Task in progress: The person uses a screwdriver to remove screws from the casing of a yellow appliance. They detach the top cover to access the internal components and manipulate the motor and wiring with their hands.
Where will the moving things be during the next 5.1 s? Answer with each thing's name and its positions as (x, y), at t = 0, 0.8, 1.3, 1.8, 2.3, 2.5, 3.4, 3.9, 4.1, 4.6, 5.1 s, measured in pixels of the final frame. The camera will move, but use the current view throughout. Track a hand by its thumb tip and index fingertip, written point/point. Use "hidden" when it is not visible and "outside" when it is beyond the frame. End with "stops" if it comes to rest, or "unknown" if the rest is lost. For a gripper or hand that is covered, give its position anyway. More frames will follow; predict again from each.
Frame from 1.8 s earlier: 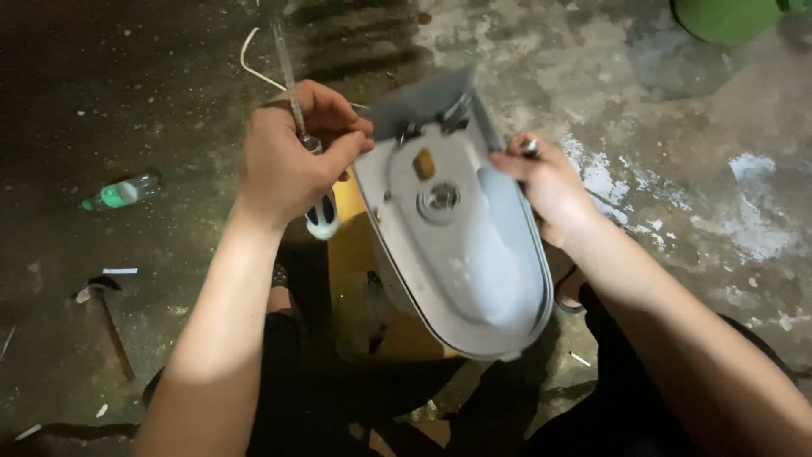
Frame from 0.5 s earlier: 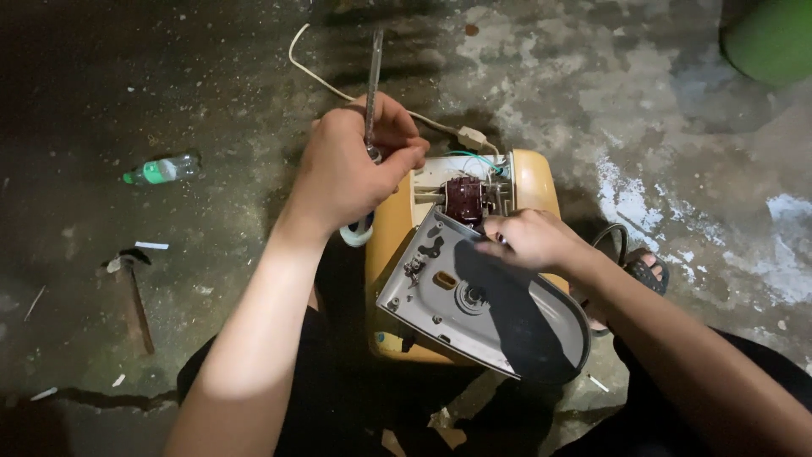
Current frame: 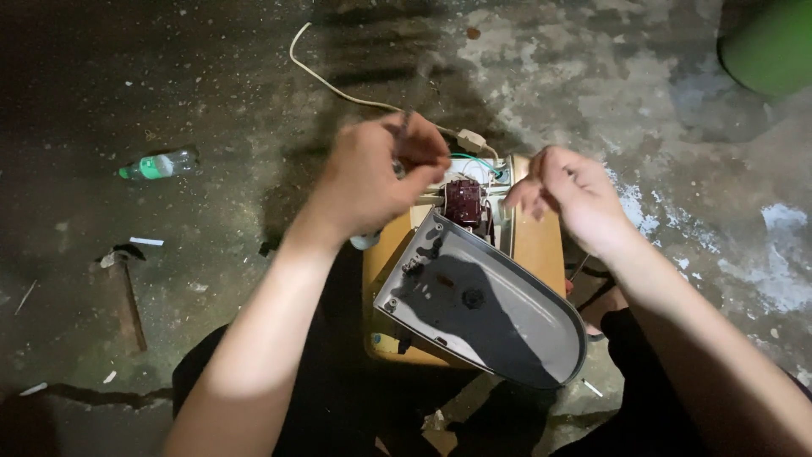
screwdriver with gray and blue handle: (396, 165) (454, 200) (459, 207) (457, 201) (447, 181) (452, 187) (443, 225) (435, 232) (449, 189) (454, 178) (442, 196)
small metal wrench: (525, 210) (538, 213) (538, 219) (542, 207) (452, 252) (461, 232) (510, 169) (511, 169) (510, 163) (508, 163) (513, 179)
left hand: (439, 170)/(448, 160) (482, 219)/(503, 208) (486, 225)/(505, 224) (487, 219)/(505, 214) (454, 207)/(447, 188) (440, 228)/(431, 198) (463, 250)/(461, 211) (482, 193)/(485, 200) (458, 120)/(512, 169) (465, 196)/(509, 180) (466, 230)/(429, 206)
right hand: (544, 158)/(540, 189) (514, 218)/(489, 213) (521, 228)/(496, 231) (508, 218)/(504, 237) (452, 280)/(463, 281) (450, 251)/(453, 259) (513, 178)/(542, 197) (505, 182)/(535, 205) (530, 176)/(558, 202) (515, 182)/(546, 203) (494, 233)/(513, 233)

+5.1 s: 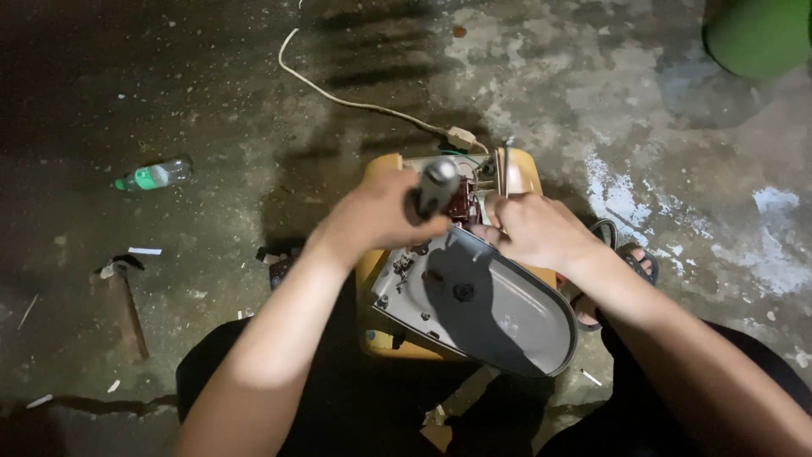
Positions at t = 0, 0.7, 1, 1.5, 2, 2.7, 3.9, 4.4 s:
screwdriver with gray and blue handle: (431, 197) (450, 217) (428, 195) (417, 177) (425, 180) (439, 190) (446, 203) (451, 203)
small metal wrench: (502, 178) (484, 226) (477, 219) (468, 213) (472, 218) hidden hidden hidden
left hand: (456, 230)/(420, 207) (450, 236)/(435, 233) (458, 220)/(438, 209) (466, 211)/(452, 213) (465, 218)/(452, 214) (472, 236)/(460, 220) (476, 242)/(463, 226) (483, 250)/(460, 220)
right hand: (485, 232)/(504, 232) (498, 247)/(512, 241) (489, 234)/(503, 232) (451, 267)/(447, 255) (456, 269)/(451, 264) (454, 265)/(449, 267) (450, 274)/(460, 272) (451, 275)/(462, 273)

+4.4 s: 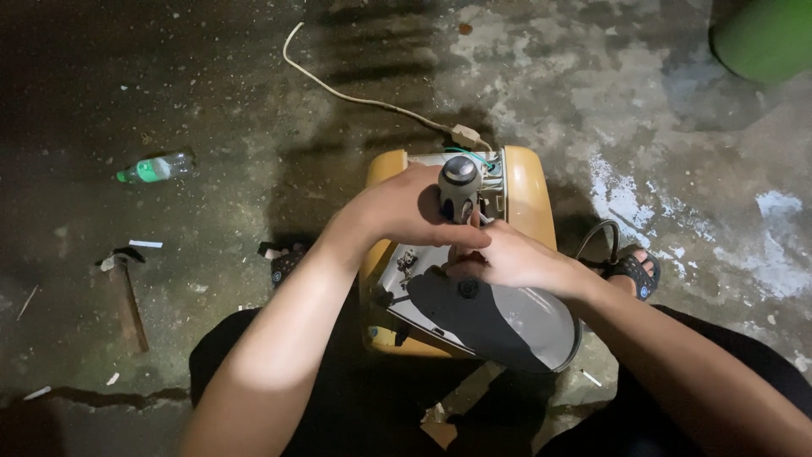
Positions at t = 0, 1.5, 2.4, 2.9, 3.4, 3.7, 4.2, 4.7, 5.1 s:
screwdriver with gray and blue handle: (458, 199) (443, 179) (449, 192) (449, 192) (446, 206) (441, 214) (440, 221) (438, 226) (438, 228)
small metal wrench: hidden (484, 220) hidden hidden hidden hidden hidden hidden (502, 183)
left hand: (489, 245)/(466, 216) (480, 219)/(453, 215) (457, 225)/(424, 222) (452, 221)/(420, 220) (419, 224)/(415, 223) (414, 240)/(410, 228) (413, 244)/(404, 237) (417, 248)/(406, 238) (419, 259)/(406, 244)
right hand: (456, 272)/(467, 270) (456, 264)/(460, 262) (474, 220)/(470, 207) (464, 243)/(452, 230) (467, 246)/(458, 240) (463, 252)/(454, 247) (467, 256)/(457, 252) (464, 243)/(460, 239) (506, 194)/(500, 181)

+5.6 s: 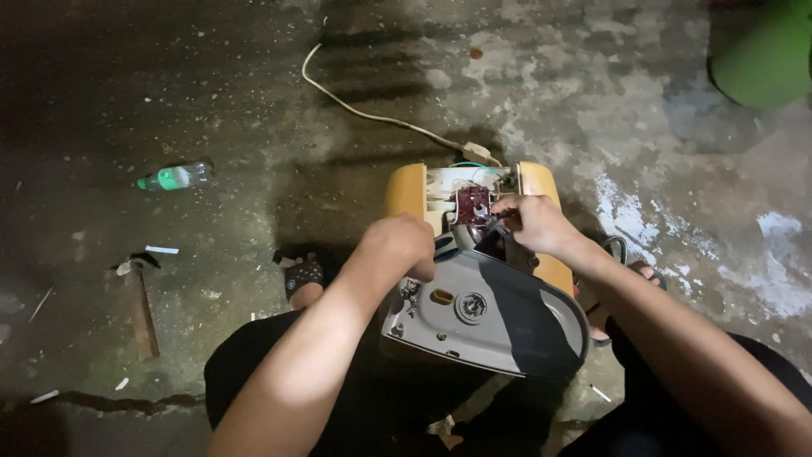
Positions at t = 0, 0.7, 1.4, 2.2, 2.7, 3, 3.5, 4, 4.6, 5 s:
gray plastic appliance cover: (483, 311) (487, 309) (466, 315) (451, 206) (440, 186) (448, 189) stops
screwdriver with gray and blue handle: (444, 245) (432, 247) (406, 246) (301, 188) (290, 187) (299, 189) (304, 190) stops
small metal wrench: (492, 212) (492, 212) (499, 230) (480, 276) (465, 310) (455, 331) (484, 311) stops
left hand: (418, 270)/(413, 253) (409, 267)/(401, 252) (394, 277)/(381, 278) (336, 208)/(313, 225) (332, 196)/(297, 202) (329, 203)/(316, 223) (335, 202)/(316, 227) (329, 202)/(320, 224) (331, 207)/(322, 231) (332, 209)/(323, 230)
right hand: (504, 223)/(494, 215) (495, 217)/(490, 213) (518, 227)/(514, 223) (510, 251)/(501, 211) (482, 304)/(470, 298) (470, 314)/(472, 315) (512, 281)/(511, 279) (509, 263)/(497, 261) (485, 238)/(502, 229) (486, 238)/(502, 235)

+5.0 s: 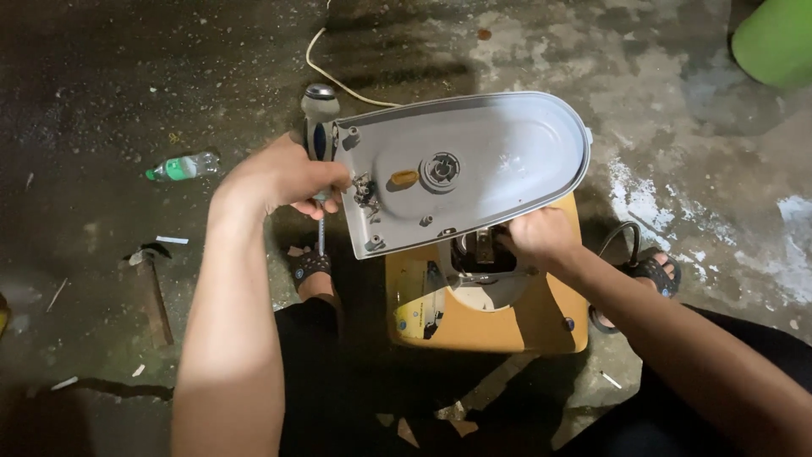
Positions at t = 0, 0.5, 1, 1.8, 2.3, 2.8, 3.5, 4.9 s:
gray plastic appliance cover: (458, 170) (454, 172) (453, 177) (454, 173) (453, 180) (452, 175) (511, 181) (459, 234)
screwdriver with gray and blue handle: (320, 165) (318, 168) (320, 167) (321, 165) (324, 170) (320, 168) (339, 164) (418, 195)
left hand: (344, 185)/(335, 206) (346, 184)/(336, 207) (346, 187)/(336, 206) (347, 183)/(336, 203) (350, 187)/(339, 207) (349, 186)/(334, 208) (377, 180)/(352, 209) (439, 211)/(424, 190)
right hand: (497, 227)/(513, 225) (502, 218)/(511, 234) (511, 241)/(514, 224) (481, 229)/(503, 216) (482, 223)/(498, 221) (517, 206)/(537, 185) (669, 135)/(621, 141) (577, 145)/(543, 163)

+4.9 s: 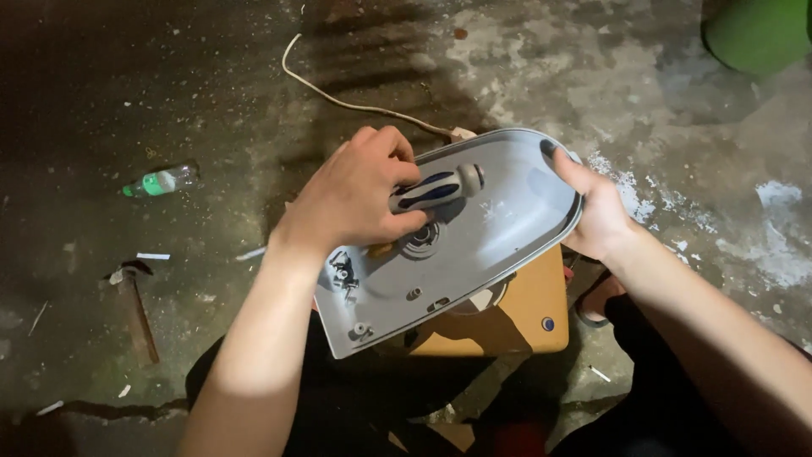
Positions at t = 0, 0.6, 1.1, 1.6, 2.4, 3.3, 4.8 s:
gray plastic appliance cover: (444, 237) (435, 245) (393, 226) (344, 207) (362, 223) (381, 236) (366, 232)
screwdriver with gray and blue handle: (400, 202) (383, 193) (330, 172) (271, 161) (299, 171) (322, 185) (299, 181)
left hand: (422, 217)/(405, 196) (415, 210)/(404, 172) (369, 192)/(359, 158) (306, 179)/(288, 148) (331, 187)/(315, 159) (356, 205)/(342, 189) (336, 204)/(317, 192)
right hand: (559, 140)/(526, 159) (553, 147)/(513, 162) (562, 147)/(511, 187) (529, 214)/(496, 201) (504, 224)/(499, 217) (506, 209)/(497, 212) (486, 253)/(472, 245)

